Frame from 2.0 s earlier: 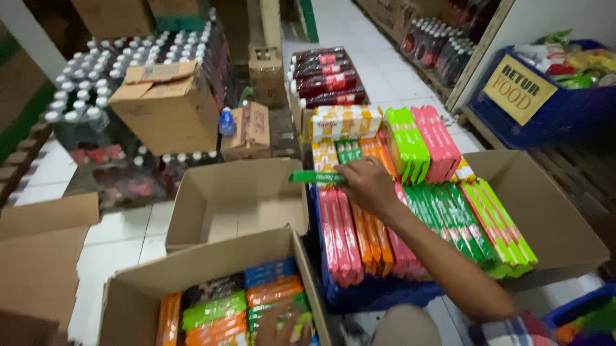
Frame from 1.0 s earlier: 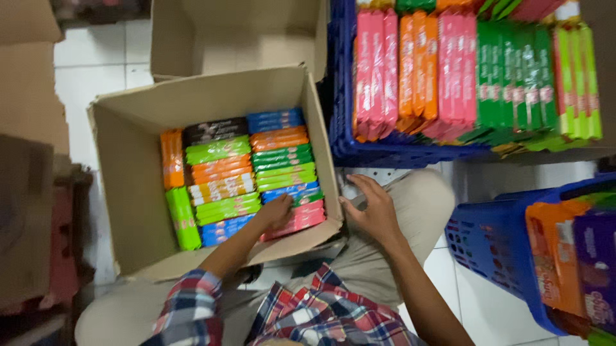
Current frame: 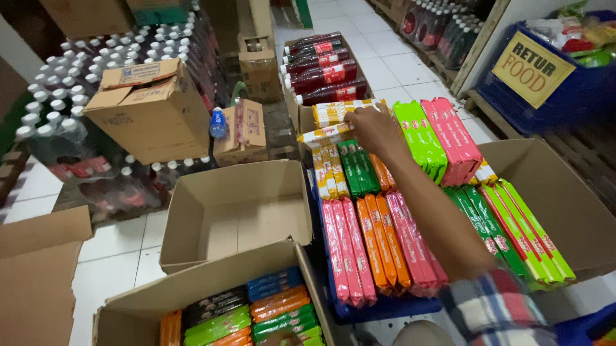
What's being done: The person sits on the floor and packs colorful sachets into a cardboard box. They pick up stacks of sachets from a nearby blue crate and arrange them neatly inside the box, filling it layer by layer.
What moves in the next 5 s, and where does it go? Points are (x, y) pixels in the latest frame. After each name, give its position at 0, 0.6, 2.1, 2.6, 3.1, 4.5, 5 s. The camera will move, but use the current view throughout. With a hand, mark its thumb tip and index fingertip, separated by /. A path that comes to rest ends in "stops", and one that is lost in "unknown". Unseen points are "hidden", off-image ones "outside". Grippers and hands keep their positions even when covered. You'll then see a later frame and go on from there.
yellow and white wafer pack: (329, 133) (271, 331) hidden hidden hidden outside outside
yellow and white wafer pack: (345, 111) hidden (346, 104) (336, 106) (270, 163) outside outside
stack of lime green wafer packs: (420, 139) (420, 139) (420, 139) (420, 139) (420, 139) (420, 139) (400, 112)
left hand: (300, 335)/(298, 323) outside/(268, 318) unknown
right hand: (348, 138)/(348, 128) outside/(276, 331) (346, 130)/(341, 104) (340, 106)/(338, 98) (301, 158)/(291, 146) (386, 219)/(398, 205) (389, 152)/(406, 122)

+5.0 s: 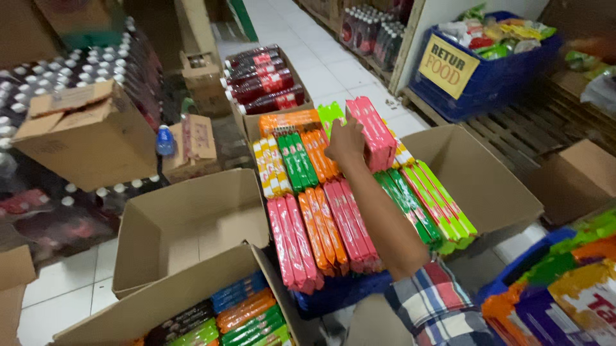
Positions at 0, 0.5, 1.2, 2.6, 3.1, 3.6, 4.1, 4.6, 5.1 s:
stack of lime green wafer packs: (332, 120) (315, 138) (241, 334) outside stops
stack of pink wafer packs: (372, 131) (372, 131) (372, 131) (359, 122) (347, 131) (221, 324) (215, 324) (248, 314) (239, 326)
right hand: (328, 157)/(339, 128) (323, 170)/(332, 133) outside/(248, 314) (353, 135)/(370, 115) (348, 148)/(359, 118) (276, 345)/(234, 291) outside/(273, 345) outside (278, 263)/(291, 232)

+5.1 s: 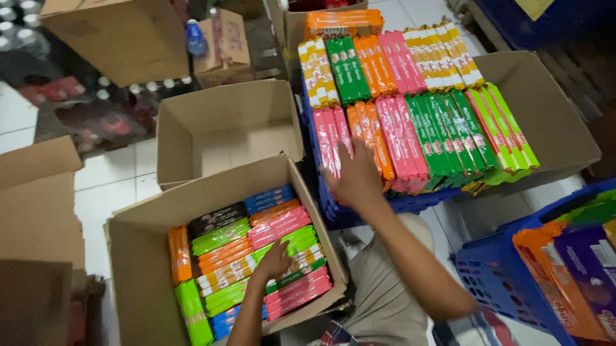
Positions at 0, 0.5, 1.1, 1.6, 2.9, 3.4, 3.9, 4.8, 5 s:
stack of pink wafer packs: (332, 135) (331, 132) (283, 190) (255, 200) (271, 206) stops
stack of orange wafer packs: (371, 135) (371, 135) (371, 135) (371, 135) (361, 125) (360, 143) (251, 211) (251, 191) (257, 190)
left hand: (294, 262)/(292, 241) (285, 288)/(280, 267) (266, 218)/(271, 198) (260, 225)/(251, 193) (311, 265)/(307, 244) (307, 253)/(305, 233) (266, 229)/(240, 211) (277, 200)/(263, 183) (294, 196)/(273, 178)
right hand: (324, 174)/(340, 146) (324, 170)/(331, 136) (293, 209)/(299, 173) (298, 270)/(298, 241) (347, 160)/(364, 139) (351, 160)/(368, 127) (285, 240)/(289, 208) (296, 249)/(294, 227) (293, 248)/(292, 227)

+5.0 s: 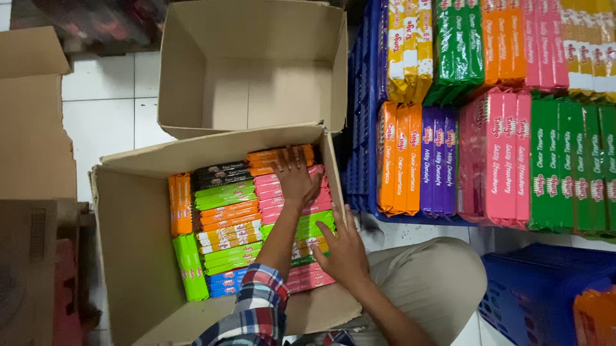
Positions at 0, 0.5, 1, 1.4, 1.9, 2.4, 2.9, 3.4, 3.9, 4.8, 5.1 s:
stack of pink wafer packs: (503, 157) (503, 157) (503, 157) (503, 157) (492, 158) (299, 263) (202, 279) (219, 301) (216, 308) stops
stack of yellow and white wafer packs: (409, 48) (409, 48) (409, 48) (409, 48) (409, 48) (409, 48) (409, 48) (409, 48) (409, 48) outside (386, 29)
left hand: (322, 177)/(301, 150) (283, 174)/(256, 165) (326, 201)/(309, 180) (346, 279)/(346, 249) (349, 288)/(354, 264) (311, 268)/(297, 232) (204, 292)/(216, 258) (225, 308)/(238, 276) (281, 280)/(281, 253) (306, 295)/(304, 279) (304, 286)/(301, 270)
right hand: (314, 250)/(318, 227) (313, 251)/(317, 229) (336, 248)/(347, 230) (454, 183)/(498, 159) (456, 186)/(499, 151) (322, 281)/(330, 235) (329, 261)/(341, 225) (320, 260)/(338, 220) (322, 261)/(342, 225) (358, 63)/outside (367, 55)/(414, 8)

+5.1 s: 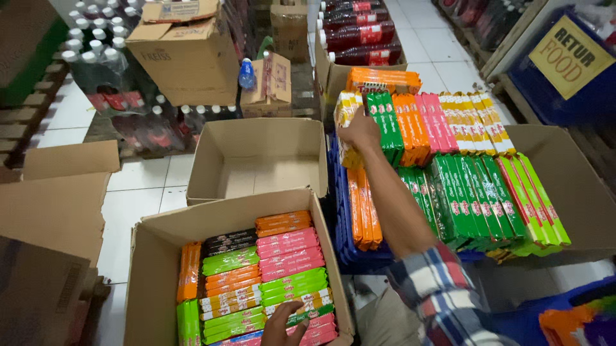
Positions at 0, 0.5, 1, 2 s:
stack of yellow and white wafer packs: (349, 123) (272, 251) (220, 309) (230, 324)
left hand: (308, 323)/(305, 309) (263, 262)/(254, 248) (227, 314)/(231, 296) (240, 344)/(248, 310)
right hand: (338, 135)/(363, 111) (281, 268)/(283, 237) (315, 301)/(323, 267) (318, 305)/(324, 278)

